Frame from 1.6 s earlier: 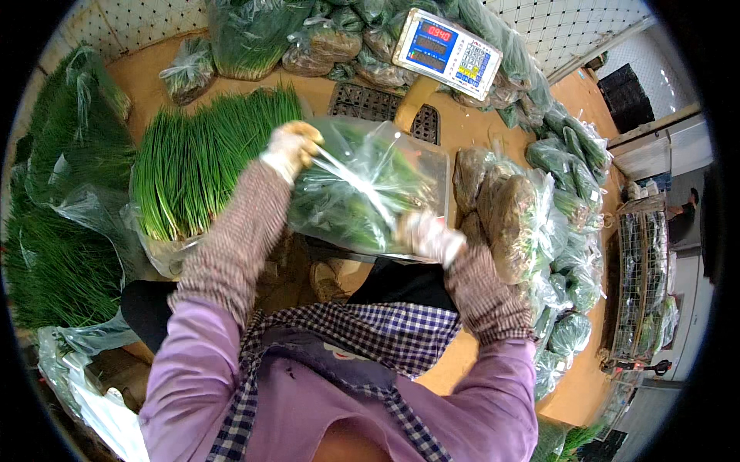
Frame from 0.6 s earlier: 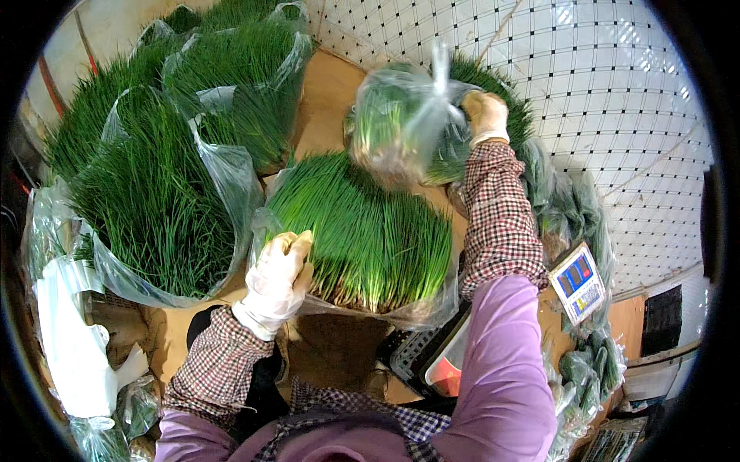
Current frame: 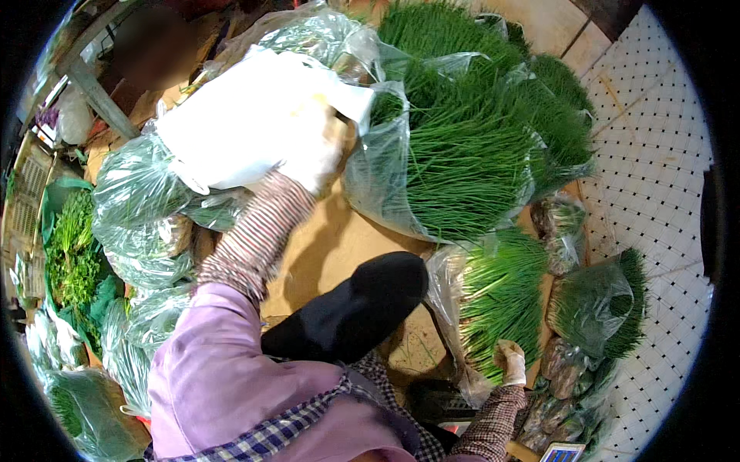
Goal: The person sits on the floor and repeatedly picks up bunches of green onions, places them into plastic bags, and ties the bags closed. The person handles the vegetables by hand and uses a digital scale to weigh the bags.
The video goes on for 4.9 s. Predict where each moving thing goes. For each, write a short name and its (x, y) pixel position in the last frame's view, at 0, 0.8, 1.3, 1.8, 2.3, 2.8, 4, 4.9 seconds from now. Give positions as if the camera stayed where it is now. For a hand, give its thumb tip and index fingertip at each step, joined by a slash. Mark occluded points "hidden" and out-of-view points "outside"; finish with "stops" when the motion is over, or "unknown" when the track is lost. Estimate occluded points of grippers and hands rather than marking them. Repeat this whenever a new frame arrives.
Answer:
translucent plastic bag: (249, 121) (251, 106) (314, 194) (555, 316) (489, 353) (496, 382) (461, 412) (461, 412)
left hand: (338, 129)/(330, 104) (214, 18)/(222, 17) (290, 125)/(294, 129) (396, 147)/(399, 135) (520, 353)/(519, 347) (560, 412)/(574, 407) (517, 254)/(516, 253) (556, 227)/(546, 205)
right hand: (505, 339)/(502, 341) (297, 140)/(301, 142) (380, 148)/(358, 156) (576, 415)/(581, 405) (517, 418)/(521, 415) (532, 421)/(562, 424) (553, 345)/(562, 334) (541, 355)/(553, 360)

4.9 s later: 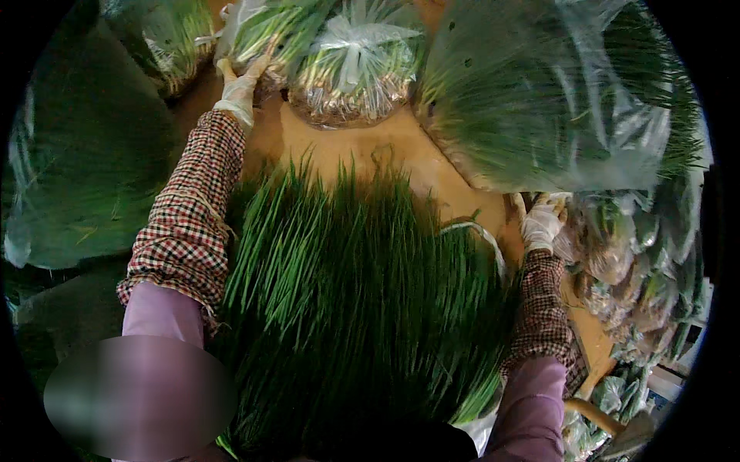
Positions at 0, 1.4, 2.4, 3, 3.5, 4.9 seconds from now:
tied clear bag of green onions: (272, 32) (281, 14) stops
bunch of green onions: hidden hidden hidden hidden (211, 455) outside
left hand: (271, 59)/(229, 62) (247, 111)/(253, 70) (211, 332)/(201, 278) outside/(180, 453) (211, 430)/(206, 416) outside/(294, 456)
right hand: (524, 204)/(549, 188) (502, 192)/(524, 182) (509, 335)/(510, 313) (264, 461)/(290, 443) (241, 409)/(308, 397) outside/(352, 454)

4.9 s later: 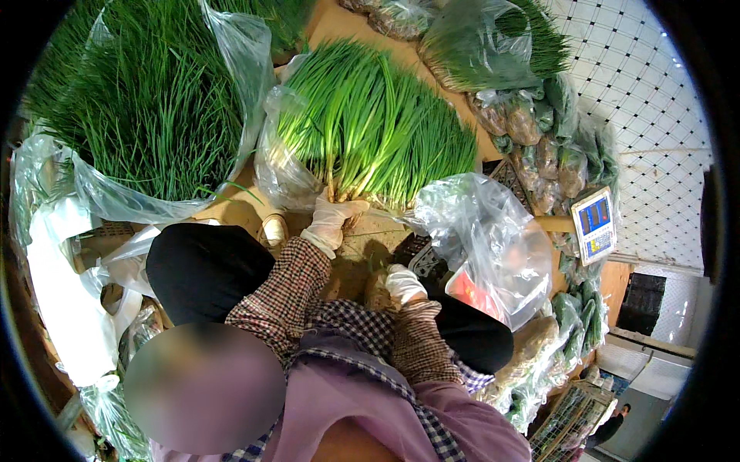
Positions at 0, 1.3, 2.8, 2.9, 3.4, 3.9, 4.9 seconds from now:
translucent plastic bag: (486, 243) (486, 243) (507, 171) (515, 184) (510, 217) (485, 220) (483, 243)
bunch of green onions: (353, 150) (442, 164) (539, 245) (551, 241) (533, 269) stops
left hand: (368, 207)/(359, 186) (389, 242)/(381, 228) (552, 118)/(562, 111) (589, 139)/(600, 133) (575, 212)/(561, 208) (560, 232)/(543, 241) (290, 175)/(283, 174)
right hand: (376, 253)/(380, 244) (418, 228)/(373, 202) (539, 267)/(547, 261) (536, 283)/(543, 278) (525, 303)/(528, 297) (518, 269)/(523, 265) (323, 173)/(357, 168)

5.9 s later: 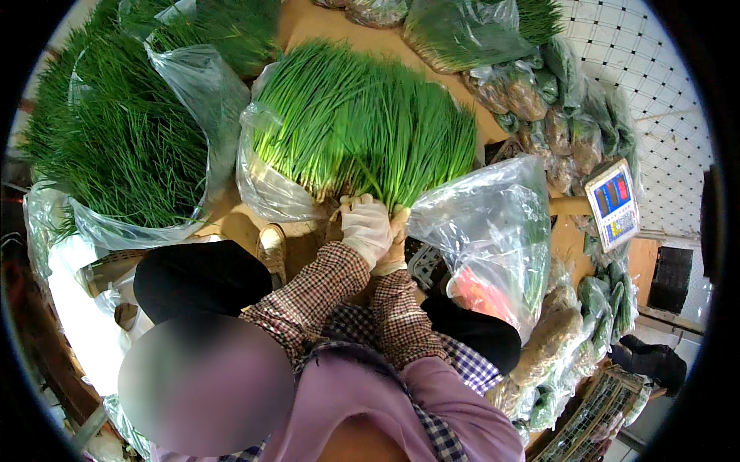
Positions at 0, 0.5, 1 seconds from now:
bunch of green onions: (399, 162) (386, 177) (406, 194)
left hand: (398, 213)/(372, 209) (354, 201)/(368, 209) (361, 232)/(362, 210)
right hand: (389, 213)/(372, 202) (388, 220)/(380, 215) (384, 245)/(380, 231)

